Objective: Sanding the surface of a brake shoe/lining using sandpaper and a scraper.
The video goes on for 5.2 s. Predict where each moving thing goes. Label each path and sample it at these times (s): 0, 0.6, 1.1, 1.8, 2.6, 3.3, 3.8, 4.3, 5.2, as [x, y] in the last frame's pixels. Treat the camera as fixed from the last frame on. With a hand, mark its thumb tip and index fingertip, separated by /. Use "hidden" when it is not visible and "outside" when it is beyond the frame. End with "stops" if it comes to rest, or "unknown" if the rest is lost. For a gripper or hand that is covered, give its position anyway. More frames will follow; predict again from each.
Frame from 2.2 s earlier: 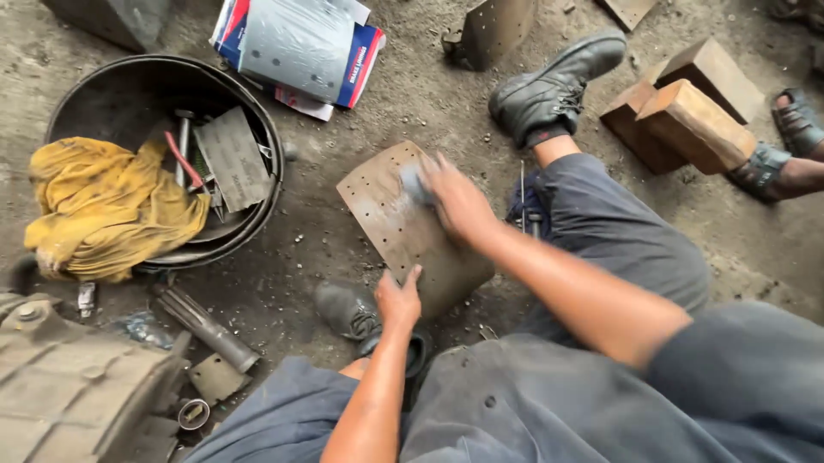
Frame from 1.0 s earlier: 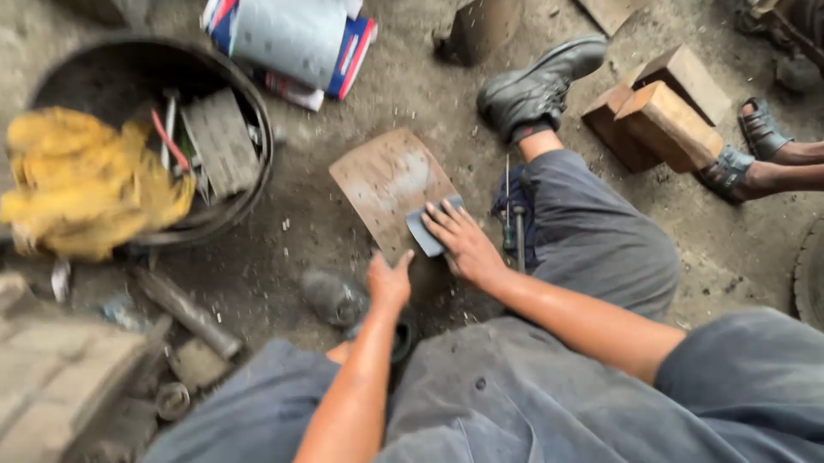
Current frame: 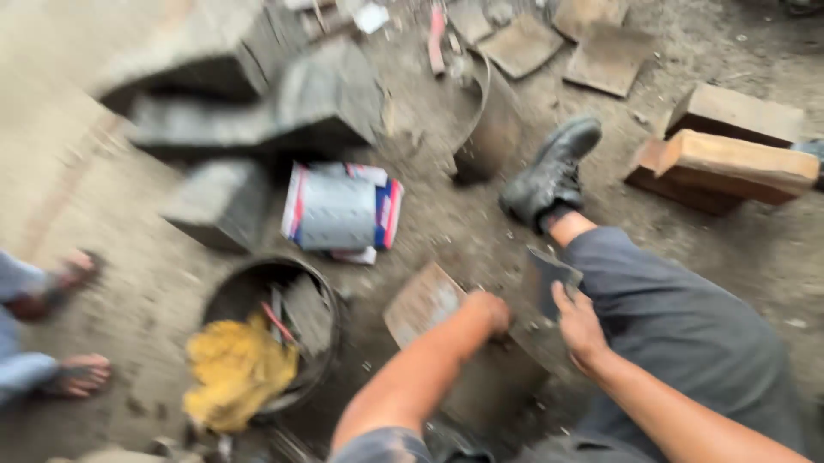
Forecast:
curved rusty perforated brake shoe: [466, 345] [489, 329] [451, 328] [424, 329] [426, 324] [417, 330] [445, 321] [444, 325] [437, 315]
gray piece of sandpaper: [550, 283] [599, 250] [490, 357] [438, 312] [394, 270] [371, 295] [386, 291] [369, 292] [398, 332]
left hand: [497, 329]/[494, 321] [472, 292]/[457, 303] [409, 325]/[416, 334] [396, 329]/[404, 336] [394, 329]/[403, 327] [384, 331]/[390, 329] [465, 403]/[453, 394] [458, 406]/[451, 397] [454, 403]/[445, 402]
right hand: [557, 283]/[545, 281] [622, 269]/[604, 258] [517, 362]/[485, 350] [460, 317]/[433, 304] [403, 274]/[396, 265] [384, 300]/[370, 294] [406, 304]/[384, 298] [383, 300]/[376, 292] [426, 328]/[391, 319]

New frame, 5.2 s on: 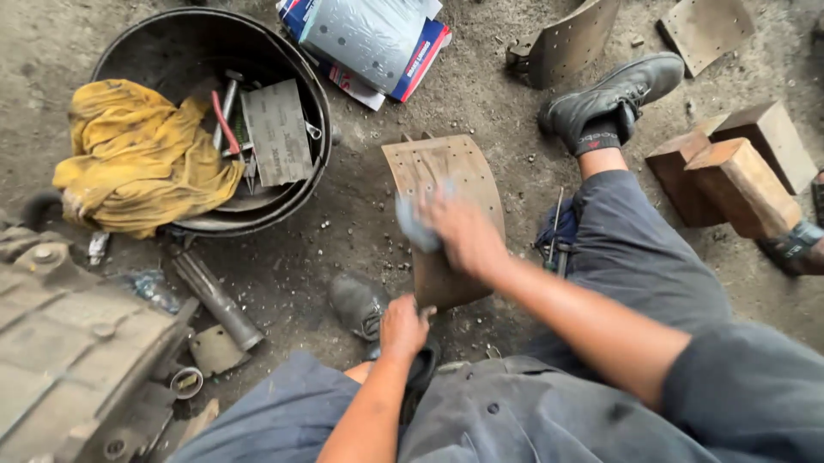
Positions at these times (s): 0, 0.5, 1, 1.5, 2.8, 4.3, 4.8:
curved rusty perforated brake shoe: [447, 219] [441, 214] [442, 215] [442, 215] [507, 221] [432, 220] [441, 223]
gray piece of sandpaper: [420, 221] [451, 233] [444, 253] [433, 274] [650, 194] [475, 230] [449, 224]
left hand: [431, 309]/[419, 305] [434, 307]/[419, 301] [435, 312]/[423, 304] [431, 311]/[415, 305] [518, 188]/[487, 198] [397, 233]/[424, 229] [412, 235]/[443, 221]
right hand: [452, 231]/[419, 205] [472, 255]/[445, 223] [456, 279]/[431, 247] [456, 279]/[423, 246] [661, 207]/[643, 196] [473, 248]/[467, 226] [466, 247]/[455, 220]

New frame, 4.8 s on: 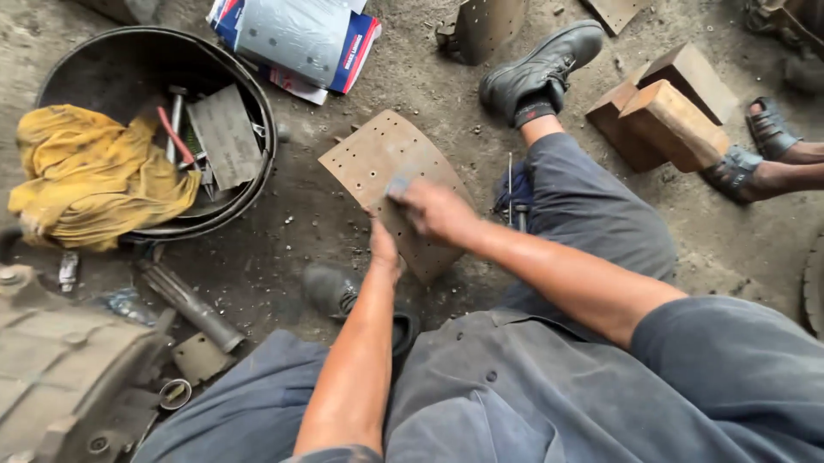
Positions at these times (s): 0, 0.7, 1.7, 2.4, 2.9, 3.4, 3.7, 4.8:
curved rusty perforated brake shoe: [399, 193] [406, 199] [419, 187] [418, 186] [414, 183] stops
gray piece of sandpaper: [403, 188] [387, 171] [375, 109] [325, 158] [369, 114] [400, 114] [399, 130] [379, 183]
left hand: [371, 207]/[403, 193] [428, 242]/[412, 238] [445, 236]/[431, 234] [446, 233]/[436, 230] [442, 234]/[431, 230] [445, 234]/[437, 227] [441, 235]/[432, 226] [440, 239]/[431, 229]
right hand: [423, 207]/[408, 182] [404, 183]/[389, 169] [382, 126]/[363, 120] [361, 153]/[335, 150] [378, 126]/[357, 118] [414, 146]/[381, 132] [407, 166]/[381, 154] [404, 202]/[372, 182]

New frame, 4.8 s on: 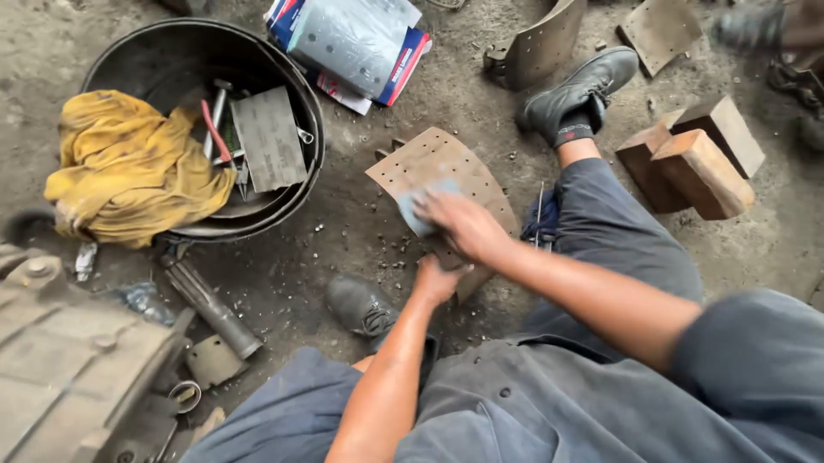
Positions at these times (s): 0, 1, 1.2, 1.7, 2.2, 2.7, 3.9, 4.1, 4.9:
curved rusty perforated brake shoe: [445, 206] [447, 202] [446, 209] [455, 205] [458, 199] [449, 199] [450, 212] [452, 212] [460, 247]
gray piece of sandpaper: [425, 210] [434, 224] [413, 180] [463, 193] [508, 188] [467, 241] [525, 212] [552, 215] [567, 203]
left hand: [472, 267]/[462, 255] [470, 268]/[456, 251] [471, 267]/[457, 248] [477, 262]/[463, 256] [480, 257]/[462, 252] [419, 183]/[410, 181] [419, 195]/[406, 192] [425, 185]/[408, 183] [491, 226]/[471, 211]
right hand: [447, 230]/[419, 208] [450, 246]/[429, 228] [420, 211]/[404, 185] [466, 218]/[453, 197] [497, 221]/[488, 199] [485, 262]/[473, 233] [521, 208]/[527, 205] [552, 204]/[552, 204] [580, 199]/[566, 199]

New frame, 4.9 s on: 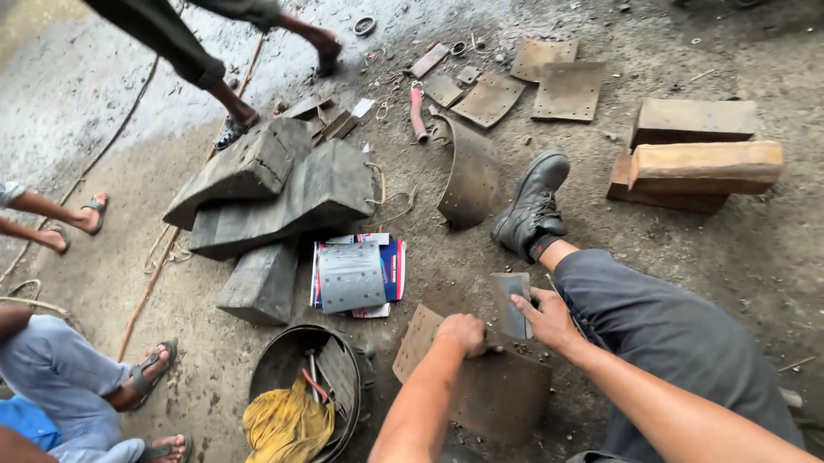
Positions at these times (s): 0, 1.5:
curved rusty perforated brake shoe: [479, 379] [407, 364]
gray piece of sandpaper: [512, 305] [440, 300]
left hand: [493, 347]/[475, 341] [371, 336]/[373, 328]
right hand: [513, 299]/[518, 298] [443, 308]/[445, 310]

